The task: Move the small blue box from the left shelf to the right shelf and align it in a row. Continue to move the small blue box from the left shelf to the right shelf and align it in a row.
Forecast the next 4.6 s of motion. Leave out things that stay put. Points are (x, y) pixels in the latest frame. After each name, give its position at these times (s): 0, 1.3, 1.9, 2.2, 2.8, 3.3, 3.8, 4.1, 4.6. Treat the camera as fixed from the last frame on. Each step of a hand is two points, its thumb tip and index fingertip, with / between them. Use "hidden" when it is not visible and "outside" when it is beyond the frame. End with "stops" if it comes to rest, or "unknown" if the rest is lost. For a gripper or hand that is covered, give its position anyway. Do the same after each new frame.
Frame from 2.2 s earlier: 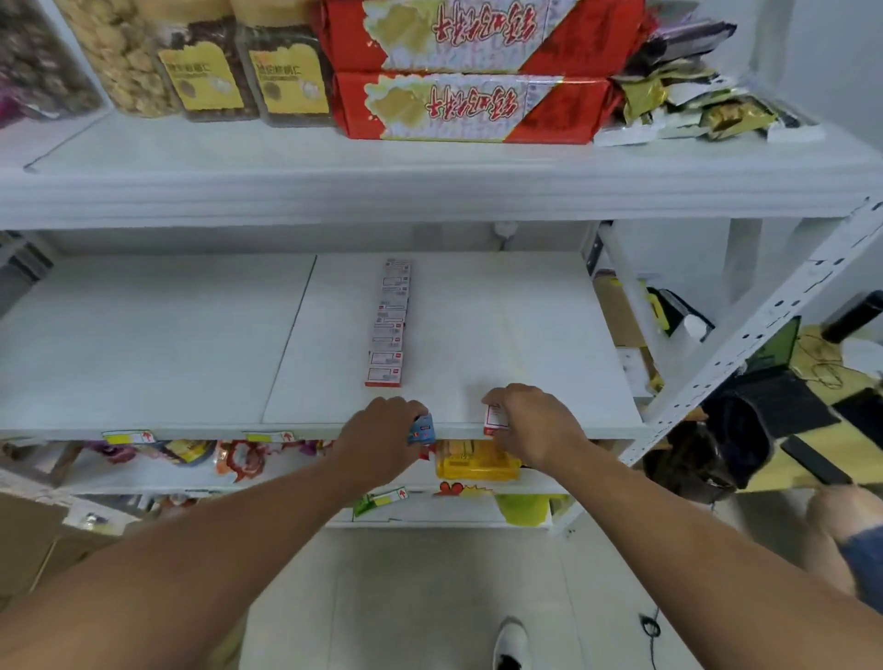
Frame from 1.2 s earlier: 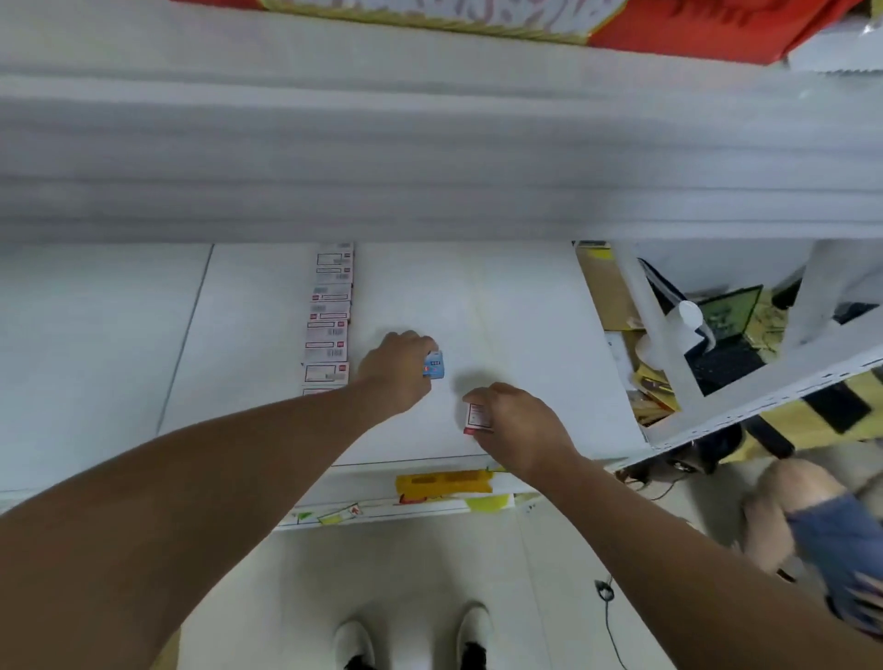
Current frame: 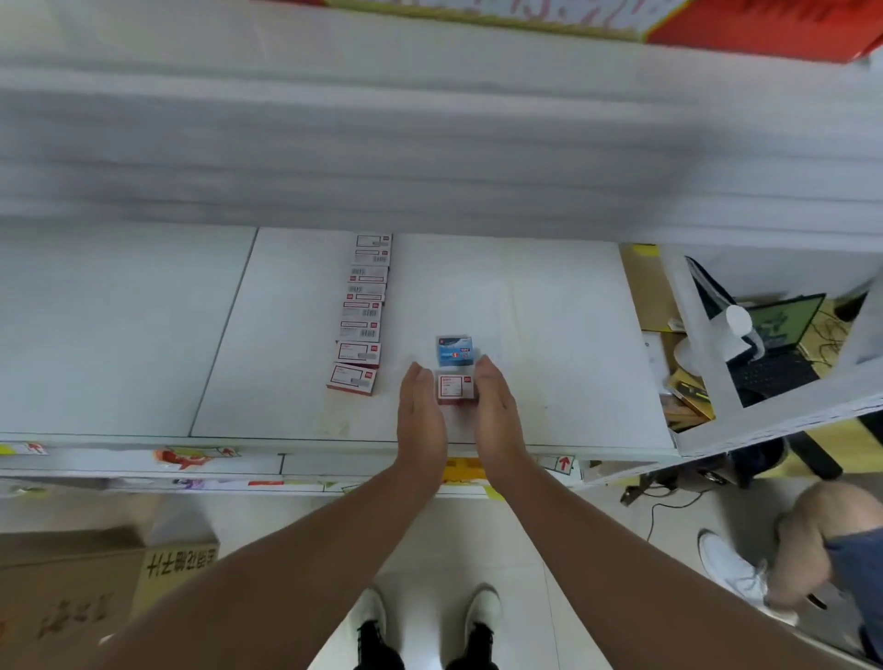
small red and white box: (455, 387) (454, 355) stops
left hand: (429, 373)/(437, 366) (419, 393)/(394, 362) (300, 571)/(282, 487) outside outside unknown
right hand: (480, 367)/(462, 359) (474, 385)/(478, 367) (375, 583)/(401, 488) outside/(295, 638) outside unknown

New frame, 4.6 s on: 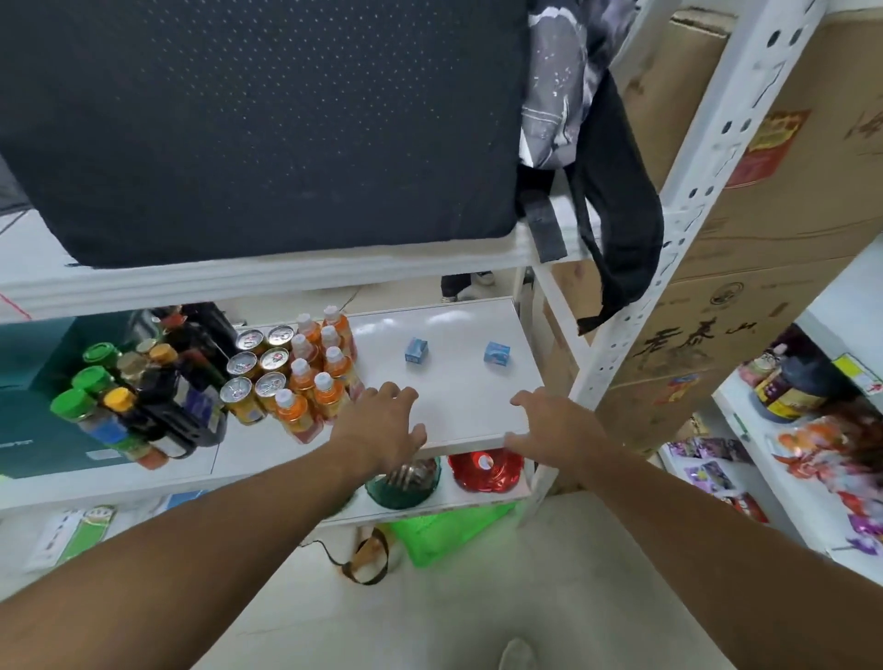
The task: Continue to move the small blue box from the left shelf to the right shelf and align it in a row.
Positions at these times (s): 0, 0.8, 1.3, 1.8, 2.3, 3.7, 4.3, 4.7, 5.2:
small blue box: (415, 351) (421, 349) (432, 347) (444, 357) (437, 374) outside outside outside outside
small blue box: (497, 354) (490, 352) (490, 357) (495, 353) (496, 386) outside outside outside outside
left hand: (424, 423)/(412, 389) (430, 357)/(413, 340) (430, 355)/(426, 345) (441, 361)/(443, 341) (427, 382)/(439, 356) outside outside outside outside
right hand: (501, 436)/(512, 400) (489, 364)/(490, 339) (495, 362)/(491, 350) (502, 356)/(488, 330) (490, 399)/(485, 366) outside outside outside outside

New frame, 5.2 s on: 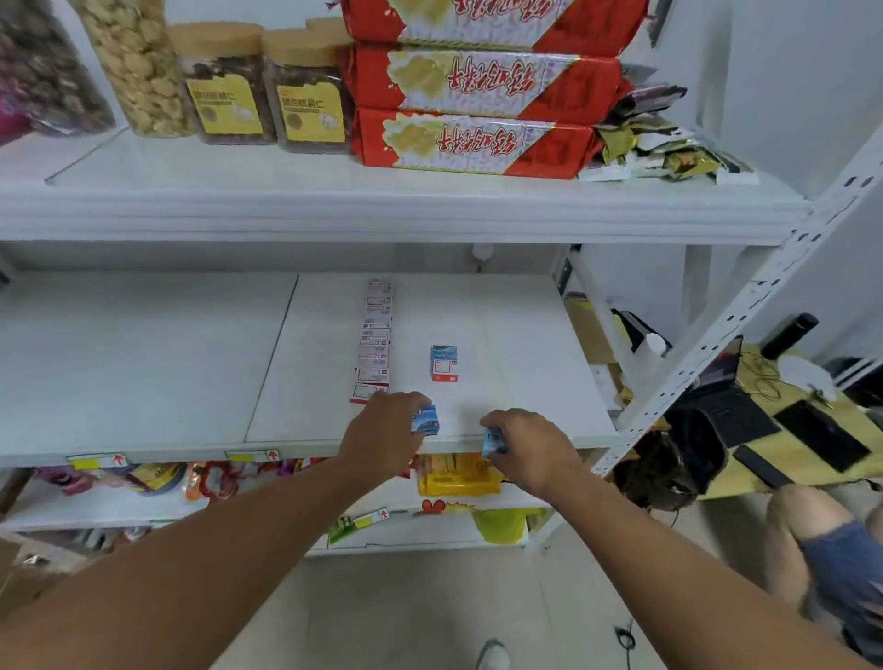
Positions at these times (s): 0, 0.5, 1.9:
small blue box: (425, 420) (448, 385) (443, 377)
small blue box: (493, 441) (490, 404) (446, 401)
left hand: (421, 428)/(427, 395) (446, 390)/(448, 370) (411, 386)/(418, 383)
right hand: (491, 451)/(484, 418) (491, 412)/(480, 393) (473, 388)/(469, 381)

